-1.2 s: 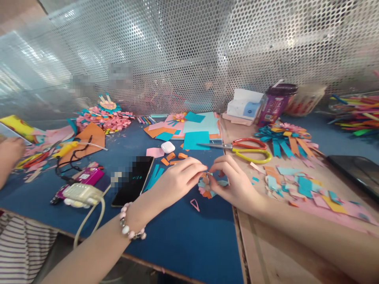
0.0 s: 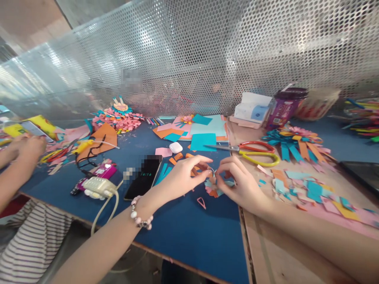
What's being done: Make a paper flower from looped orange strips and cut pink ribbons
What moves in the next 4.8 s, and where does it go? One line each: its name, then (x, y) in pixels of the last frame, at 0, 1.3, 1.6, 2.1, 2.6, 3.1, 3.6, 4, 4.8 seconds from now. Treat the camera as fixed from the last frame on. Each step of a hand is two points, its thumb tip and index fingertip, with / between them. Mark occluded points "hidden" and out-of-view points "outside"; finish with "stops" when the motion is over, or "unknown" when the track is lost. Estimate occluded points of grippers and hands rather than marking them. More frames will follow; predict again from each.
right hand: (218, 176)/(218, 175) (217, 178)/(218, 176) (217, 179)/(218, 177) (217, 177)/(217, 175) (216, 175)/(216, 173) (217, 173)/(215, 174) (216, 173)/(214, 168) (217, 173)/(214, 173) (217, 175)/(214, 179)

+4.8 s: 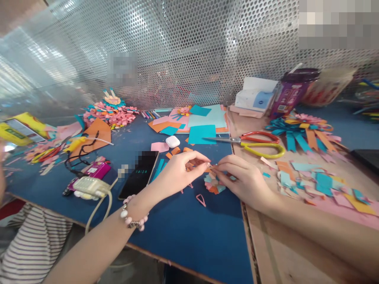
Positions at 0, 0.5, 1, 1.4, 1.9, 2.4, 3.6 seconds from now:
small pale peach paper loop: (211, 166) (212, 168) (190, 142) (190, 150) (194, 147) stops
left hand: (207, 165)/(211, 163) (207, 167)/(210, 164) (187, 144)/(190, 141) (190, 151)/(192, 149) (193, 151)/(196, 149) (177, 157)/(177, 157) (177, 156)/(177, 161)
right hand: (217, 171)/(214, 175) (215, 172)/(214, 176) (218, 166)/(212, 164) (219, 165)/(213, 163) (219, 163)/(212, 161) (218, 163)/(211, 162) (217, 165)/(210, 165)

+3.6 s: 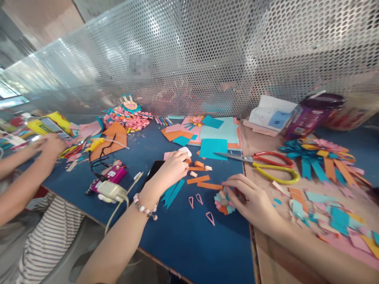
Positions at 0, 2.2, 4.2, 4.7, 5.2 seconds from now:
orange paper strip: (196, 168) hidden (264, 50) outside (204, 141)
yellow hot glue gun: (97, 144) (97, 144) hidden (201, 130) (207, 143)

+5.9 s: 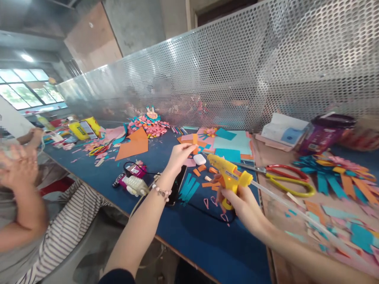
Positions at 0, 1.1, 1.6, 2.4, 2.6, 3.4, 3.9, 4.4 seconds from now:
orange paper strip: (195, 144) (199, 159) (202, 163) stops
yellow hot glue gun: (228, 174) (230, 191) stops
left hand: (197, 145)/(198, 147) (202, 161)/(203, 159) (203, 166)/(204, 164) stops
right hand: (220, 188)/(215, 180) (220, 197)/(217, 199) (219, 197)/(220, 210) (219, 200)/(224, 214) (219, 201)/(225, 215) (219, 199)/(222, 209) (220, 200)/(225, 213) (219, 200)/(224, 213)

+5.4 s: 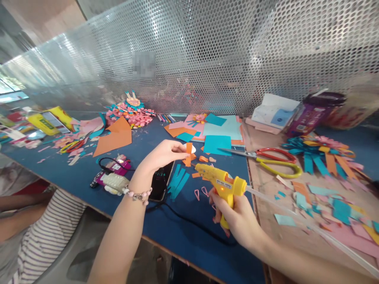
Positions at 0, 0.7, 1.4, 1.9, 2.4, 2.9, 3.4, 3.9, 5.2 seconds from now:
orange paper strip: (189, 154) (147, 117) (155, 118) (201, 146) (230, 167) (231, 173) (234, 174) (232, 172) (230, 174)
yellow hot glue gun: (221, 181) (223, 126) (165, 136) (136, 142) stops
left hand: (190, 156)/(190, 155) (155, 120)/(151, 122) (162, 121)/(159, 123) (201, 147)/(201, 147) (229, 170)/(224, 159) (231, 174)/(226, 165) (230, 181)/(231, 176) (229, 178)/(228, 175) (228, 174)/(225, 172)
right hand: (211, 191)/(212, 201) (204, 139)/(205, 153) unknown

